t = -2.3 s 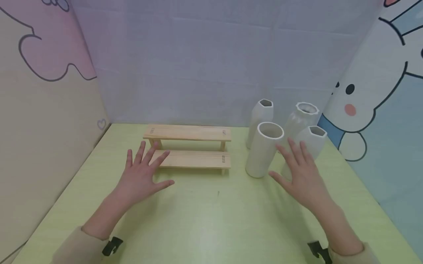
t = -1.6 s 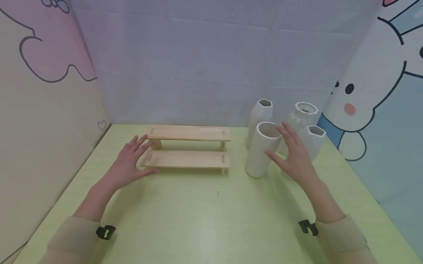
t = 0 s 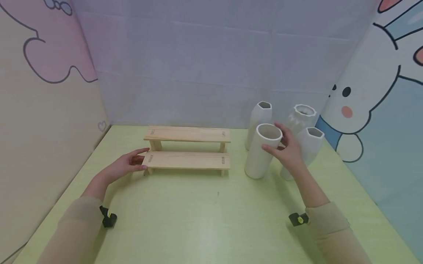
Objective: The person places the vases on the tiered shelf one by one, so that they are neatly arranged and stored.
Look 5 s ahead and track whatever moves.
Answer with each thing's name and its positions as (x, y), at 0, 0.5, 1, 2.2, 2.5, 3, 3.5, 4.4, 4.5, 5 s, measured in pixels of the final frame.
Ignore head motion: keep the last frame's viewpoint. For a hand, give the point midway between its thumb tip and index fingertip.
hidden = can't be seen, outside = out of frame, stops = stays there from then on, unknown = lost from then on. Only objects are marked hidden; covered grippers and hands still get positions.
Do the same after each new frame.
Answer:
white cylindrical vase: (261, 152) (258, 152) (254, 145) (214, 127) (199, 127) (181, 129) (165, 134) (160, 138) stops
right hand: (269, 134) (264, 133) (259, 124) (215, 103) (198, 102) (178, 104) (162, 112) (155, 117) stops

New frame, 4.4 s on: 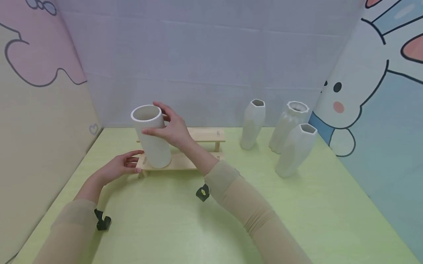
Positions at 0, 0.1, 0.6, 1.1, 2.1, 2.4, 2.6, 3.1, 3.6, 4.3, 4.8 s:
right hand: (146, 116) (147, 116) (147, 116) (163, 115) (215, 111) (231, 112) (242, 113) (277, 115) (300, 120) (309, 126) (305, 128)

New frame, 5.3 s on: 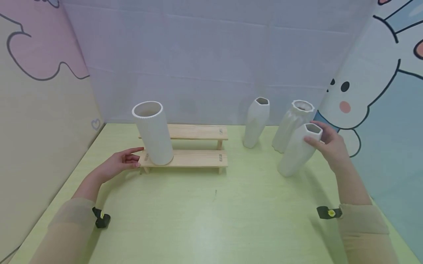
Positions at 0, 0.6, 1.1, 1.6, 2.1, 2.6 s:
white faceted vase with pentagonal mouth: (300, 150) (298, 150) (292, 142) (282, 132) (269, 123) (255, 119)
right hand: (307, 129) (305, 129) (299, 120) (288, 109) (274, 99) (255, 94)

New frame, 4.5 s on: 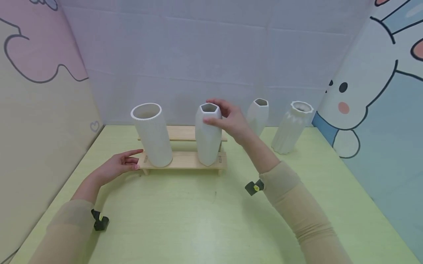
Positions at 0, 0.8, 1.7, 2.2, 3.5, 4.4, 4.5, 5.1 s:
right hand: (204, 111) (205, 112) (223, 109) (244, 104) (269, 104) (264, 106) (263, 106) (258, 103)

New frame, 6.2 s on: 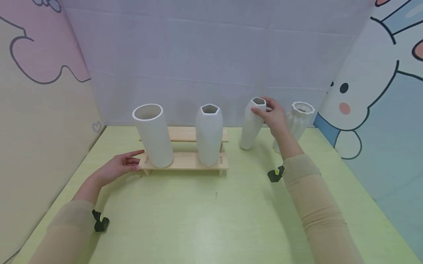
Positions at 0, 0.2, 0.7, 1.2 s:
white faceted vase with pentagonal mouth: (252, 123) (252, 120) (250, 109) (246, 98)
right hand: (255, 102) (254, 99) (253, 88) (248, 75)

